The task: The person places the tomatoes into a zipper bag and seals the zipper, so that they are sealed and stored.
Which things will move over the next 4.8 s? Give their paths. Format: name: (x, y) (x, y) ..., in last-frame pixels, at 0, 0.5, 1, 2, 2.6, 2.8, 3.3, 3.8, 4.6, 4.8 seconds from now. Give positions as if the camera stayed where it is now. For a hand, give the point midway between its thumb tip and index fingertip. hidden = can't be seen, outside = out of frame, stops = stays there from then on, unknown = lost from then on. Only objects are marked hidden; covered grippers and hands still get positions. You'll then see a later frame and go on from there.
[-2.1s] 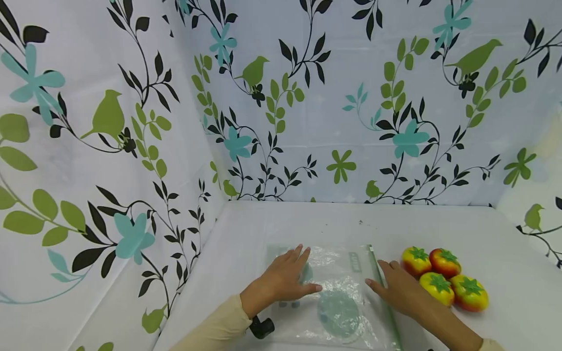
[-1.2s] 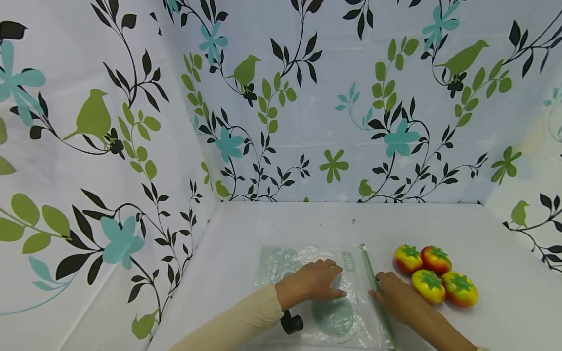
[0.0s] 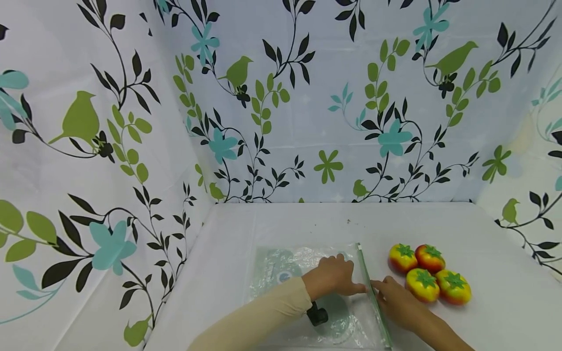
left hand: (352, 281) (356, 278) (354, 280) (330, 276) (320, 274) stops
right hand: (365, 292) (365, 295) (364, 297) (363, 298) (365, 296) (365, 296) (363, 287) (398, 265) (453, 276) (454, 280)

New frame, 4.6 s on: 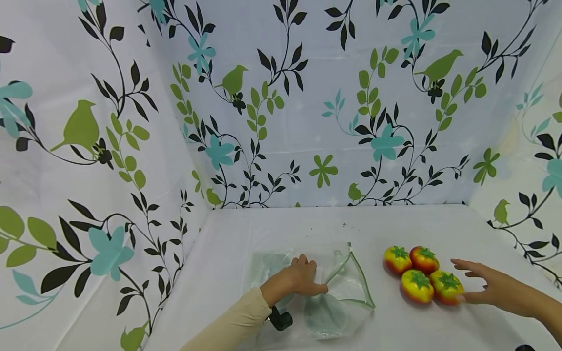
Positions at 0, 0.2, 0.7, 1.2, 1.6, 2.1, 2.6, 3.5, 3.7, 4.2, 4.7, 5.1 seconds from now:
yellow-red tomato: (447, 288) (447, 288) (447, 288) (447, 288) (447, 288) (453, 287) (439, 268) (375, 273) (369, 276) (358, 278) (349, 280) (342, 280)
right hand: (447, 276) (448, 280) (447, 282) (445, 285) (445, 286) (451, 285) (439, 266) (377, 273) (371, 276) (360, 279) (352, 282) (343, 281)

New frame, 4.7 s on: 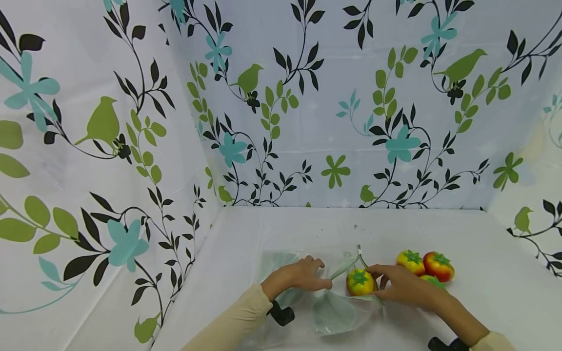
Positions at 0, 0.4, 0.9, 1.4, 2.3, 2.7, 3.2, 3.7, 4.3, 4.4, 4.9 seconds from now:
yellow-red tomato: (360, 283) (353, 282) (348, 281) (343, 277) (337, 271) (332, 265) stops
right hand: (362, 285) (353, 283) (353, 288) (349, 283) (339, 284) (335, 282) (343, 281) (386, 255) (441, 251) (444, 254) (442, 261)

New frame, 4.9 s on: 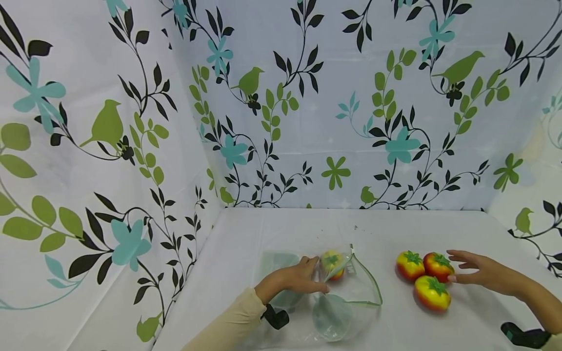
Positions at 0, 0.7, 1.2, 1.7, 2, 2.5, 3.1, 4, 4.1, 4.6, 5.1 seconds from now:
mostly red tomato: (438, 267) (438, 267) (438, 266) (438, 267) (441, 265) (443, 256) (410, 250) (369, 283) (366, 283) (358, 287) (345, 290)
right hand: (442, 262) (439, 264) (437, 265) (438, 264) (440, 263) (442, 254) (410, 250) (369, 280) (366, 281) (358, 287) (345, 290)

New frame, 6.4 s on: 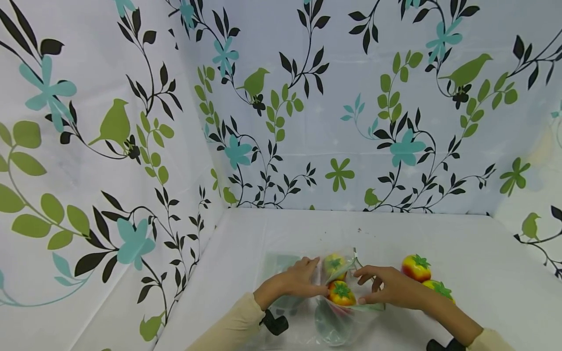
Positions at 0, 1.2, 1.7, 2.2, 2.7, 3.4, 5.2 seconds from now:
yellow-red tomato: (438, 295) (438, 295) (438, 299) (437, 300) (434, 298) (388, 287) (338, 287)
right hand: (352, 288) (441, 286) (439, 292) (438, 295) (434, 294) (387, 284) (338, 285)

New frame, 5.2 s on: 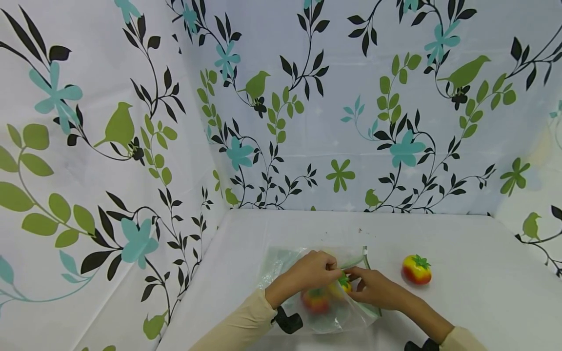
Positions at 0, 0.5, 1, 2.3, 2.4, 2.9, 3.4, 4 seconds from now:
yellow-red tomato: (338, 286) hidden hidden (327, 288) stops

